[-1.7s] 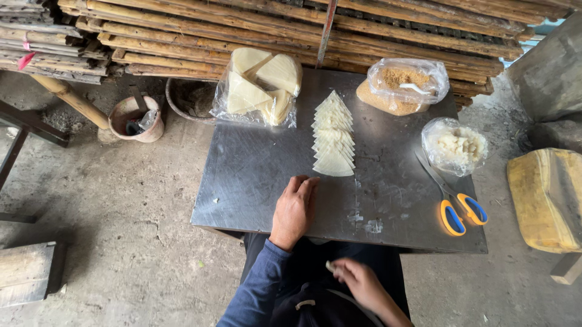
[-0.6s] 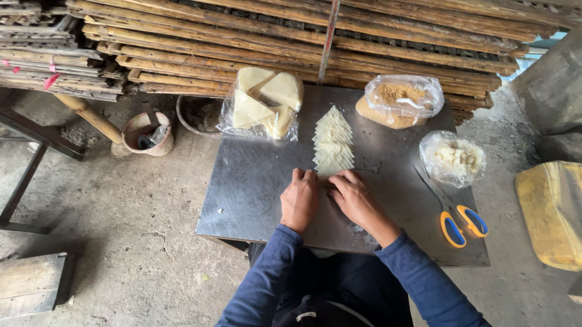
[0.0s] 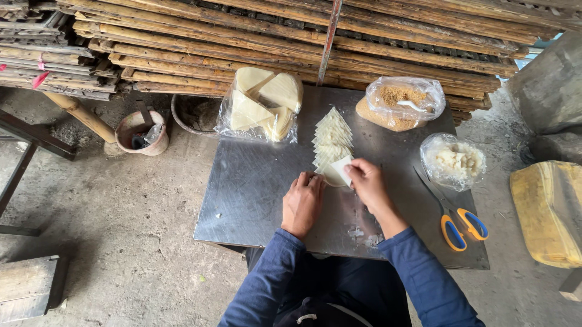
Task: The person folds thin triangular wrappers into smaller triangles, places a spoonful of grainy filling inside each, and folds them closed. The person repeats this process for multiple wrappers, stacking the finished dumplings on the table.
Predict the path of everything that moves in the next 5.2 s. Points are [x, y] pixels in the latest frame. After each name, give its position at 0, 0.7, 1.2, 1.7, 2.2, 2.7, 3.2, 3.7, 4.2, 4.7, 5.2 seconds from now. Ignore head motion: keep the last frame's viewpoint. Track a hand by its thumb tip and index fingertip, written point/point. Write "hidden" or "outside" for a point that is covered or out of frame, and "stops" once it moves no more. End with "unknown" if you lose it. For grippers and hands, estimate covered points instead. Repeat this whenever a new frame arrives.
thin triangular wrapper: [342, 169] [358, 161] [370, 165] [335, 208] [340, 215] stops
white plastic spoon: [409, 104] [409, 104] [409, 104] [409, 104] [409, 104] [424, 97] [419, 102] [393, 144] [352, 215] [349, 215] [364, 195]
left hand: [323, 183]/[321, 176] [323, 181]/[323, 174] [321, 185]/[319, 180] [323, 204]/[319, 199] [328, 218]/[322, 206] [326, 219]/[322, 209] [325, 217]/[320, 210] stops
right hand: [346, 167]/[345, 166] [366, 155]/[365, 154] [372, 169]/[372, 167] [330, 228]/[331, 216] [416, 130]/[426, 108] [433, 94]/[432, 94] [437, 102]/[439, 102] [419, 147]/[417, 146] [372, 214]/[367, 210] [369, 223]/[365, 216] [386, 209]/[384, 201]

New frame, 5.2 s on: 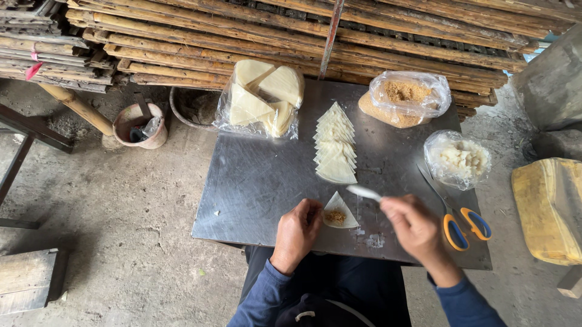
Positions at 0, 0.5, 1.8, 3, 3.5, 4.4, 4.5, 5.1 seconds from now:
thin triangular wrapper: [338, 213] [340, 214] [338, 206] [336, 205] [337, 204] [335, 203] stops
white plastic spoon: [366, 193] [419, 99] stops
left hand: [321, 213]/[319, 207] [322, 215]/[322, 206] [333, 216]/[333, 210] [334, 222]/[337, 209] [332, 208]/[334, 202] [329, 211]/[326, 205] [329, 210]/[326, 205] [331, 205]/[328, 200]
right hand: [389, 207]/[386, 199] [425, 115]/[430, 84] [347, 223]/[345, 209] [344, 217]/[340, 209] [342, 209]/[343, 203] [339, 216]/[340, 206] stops

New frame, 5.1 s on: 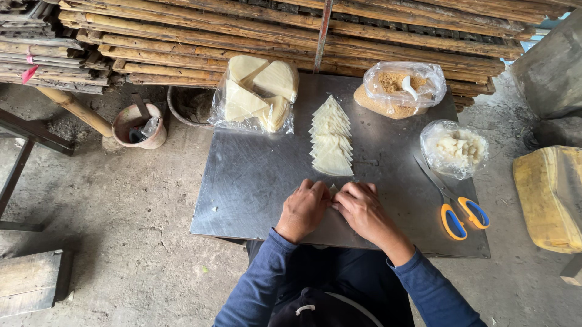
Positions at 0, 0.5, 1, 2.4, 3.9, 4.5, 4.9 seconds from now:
thin triangular wrapper: [332, 194] [331, 194] [331, 193] [334, 201] [328, 255] hidden hidden
left hand: [328, 201]/[325, 195] [329, 198]/[325, 194] [328, 195]/[325, 192] [330, 202]/[328, 197] [312, 175]/[310, 171] [317, 166]/[312, 165] [325, 164]/[319, 164]
right hand: [335, 207]/[337, 202] [334, 203]/[336, 199] [334, 201]/[336, 196] [339, 208]/[336, 201] [338, 261]/[340, 255] [328, 297]/[326, 283] [328, 179]/[334, 164]

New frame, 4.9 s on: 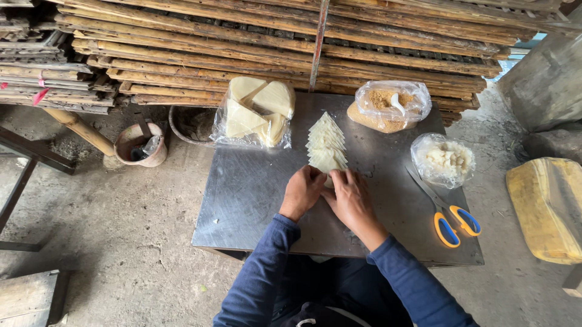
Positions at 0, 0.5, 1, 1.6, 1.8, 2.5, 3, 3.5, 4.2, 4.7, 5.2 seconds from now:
thin triangular wrapper: [328, 172] [329, 169] [345, 165] [337, 190] [329, 202] [330, 211] stops
white plastic spoon: [397, 104] [397, 104] [397, 104] [397, 104] [397, 104] [400, 98] [399, 104] [406, 107] [344, 208] [339, 212] [340, 211]
left hand: [323, 175]/[317, 175] [319, 169]/[318, 166] [317, 166]/[317, 164] [313, 190]/[314, 186] [312, 195]/[312, 191] [316, 212]/[309, 204] stops
right hand: [326, 189]/[332, 174] [329, 184]/[336, 176] [347, 168]/[349, 166] [334, 203]/[333, 195] [318, 218]/[319, 212] [404, 112]/[404, 105] [413, 106]/[412, 108] [426, 113]/[425, 114] [369, 208]/[364, 204] [359, 219]/[357, 212] [361, 220]/[359, 212]

